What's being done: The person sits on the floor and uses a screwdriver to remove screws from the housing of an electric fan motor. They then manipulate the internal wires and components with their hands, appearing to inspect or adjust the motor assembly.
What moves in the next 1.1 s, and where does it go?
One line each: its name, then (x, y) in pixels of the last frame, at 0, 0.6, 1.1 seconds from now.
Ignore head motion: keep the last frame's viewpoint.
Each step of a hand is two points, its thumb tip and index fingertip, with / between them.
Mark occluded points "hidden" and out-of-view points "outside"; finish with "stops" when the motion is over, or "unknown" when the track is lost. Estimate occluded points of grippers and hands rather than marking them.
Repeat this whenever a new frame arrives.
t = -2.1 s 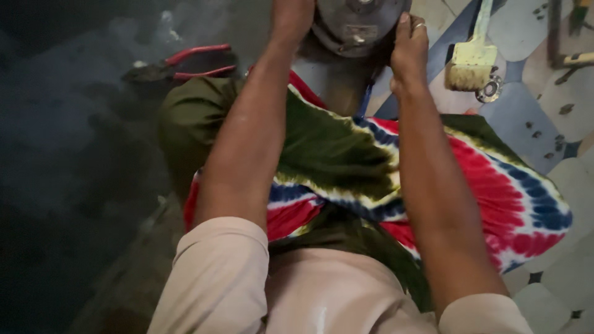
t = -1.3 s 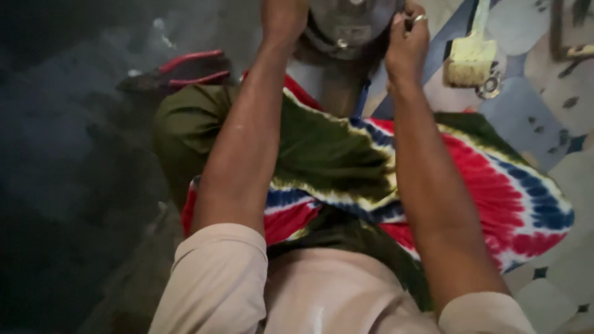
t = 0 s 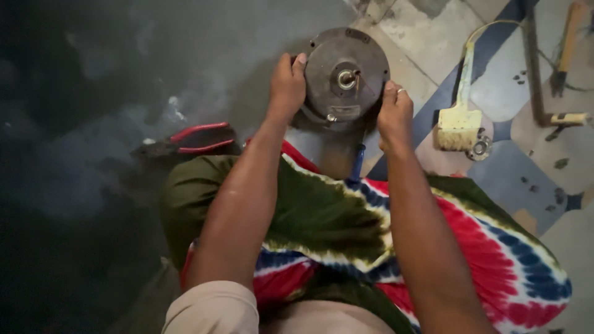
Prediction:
left hand: (301, 54)/(298, 62) (294, 63)/(295, 52) (288, 65)/(290, 50)
right hand: (392, 82)/(382, 85) (385, 90)/(382, 80) (386, 86)/(378, 103)

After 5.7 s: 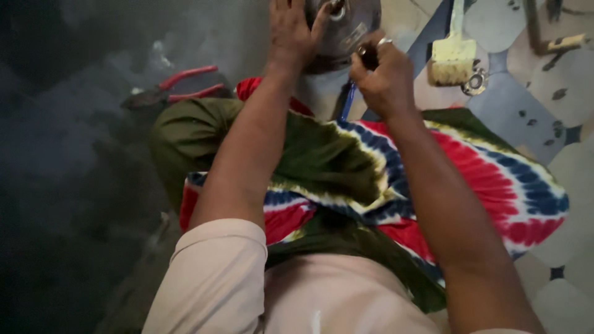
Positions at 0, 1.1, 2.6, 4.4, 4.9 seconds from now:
round grey fan motor: (336, 20) (339, 26) (345, 38) (336, 40) (336, 34)
right hand: (353, 56)/(363, 49) (370, 82)/(383, 79) (391, 41)/(383, 50) (348, 79)/(340, 68) (355, 75)/(355, 71)

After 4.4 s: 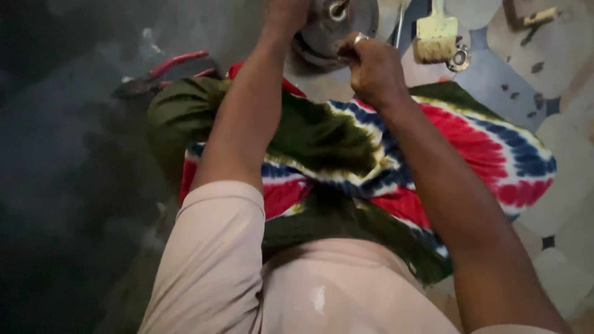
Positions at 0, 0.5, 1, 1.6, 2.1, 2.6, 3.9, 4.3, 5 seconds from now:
round grey fan motor: (336, 20) (333, 19) (334, 13) (342, 7) (344, 6) (347, 4) outside outside outside
right hand: (349, 57)/(341, 48) (354, 55)/(354, 51) (350, 57)/(353, 51) (345, 55)/(349, 46) (341, 54)/(351, 51) (345, 80)/(364, 30) (380, 35)/(372, 38) (377, 35)/(373, 37) (447, 52)/(453, 43)

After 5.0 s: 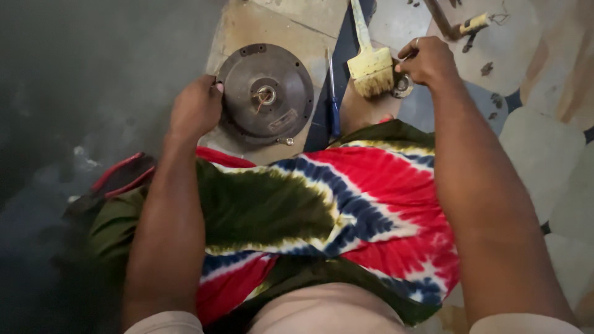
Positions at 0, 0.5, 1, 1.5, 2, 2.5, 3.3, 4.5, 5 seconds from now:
round grey fan motor: (265, 95) (261, 96) (256, 107) (256, 107) (256, 107) (256, 107) (256, 107) (270, 102) (270, 100)
small metal screw: hidden hidden hidden (351, 51) (284, 104) (285, 106) (281, 101) (301, 69) (301, 71)
left hand: (220, 85)/(215, 84) (223, 85)/(219, 85) (218, 79)/(216, 74) (221, 59)/(226, 51) (275, 117)/(272, 100) (276, 116)/(271, 107) (277, 109)/(265, 96) (257, 107)/(221, 75) (257, 106)/(221, 76)
right hand: (397, 71)/(403, 59) (396, 75)/(400, 69) (398, 74)/(409, 66) (359, 59)/(368, 47) (290, 110)/(306, 98) (299, 103)/(299, 98) (295, 98)/(291, 96) (301, 70)/(303, 69) (307, 75)/(304, 67)

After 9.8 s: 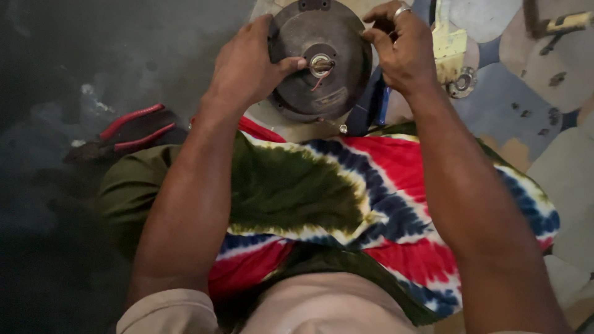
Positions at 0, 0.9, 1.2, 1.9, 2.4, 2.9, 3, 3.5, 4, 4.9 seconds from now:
round grey fan motor: (318, 61) (318, 62) (318, 63) (318, 61) (320, 60) (318, 60) (318, 61) (318, 60) (316, 56) (294, 33)
left hand: (302, 66)/(265, 18) (304, 67)/(265, 17) (303, 67)/(264, 17) (304, 65)/(264, 15) (302, 63)/(265, 13) (303, 64)/(266, 14) (302, 63)/(268, 13) (301, 61)/(264, 10) (288, 52)/(252, 13) outside
right hand: (369, 34)/(369, 24) (369, 35)/(365, 29) (370, 36)/(366, 31) (370, 34)/(368, 27) (376, 33)/(375, 19) (366, 35)/(368, 26) (366, 33)/(369, 26) (371, 32)/(365, 23) (374, 47)/(371, 37) (307, 113)/(301, 108)

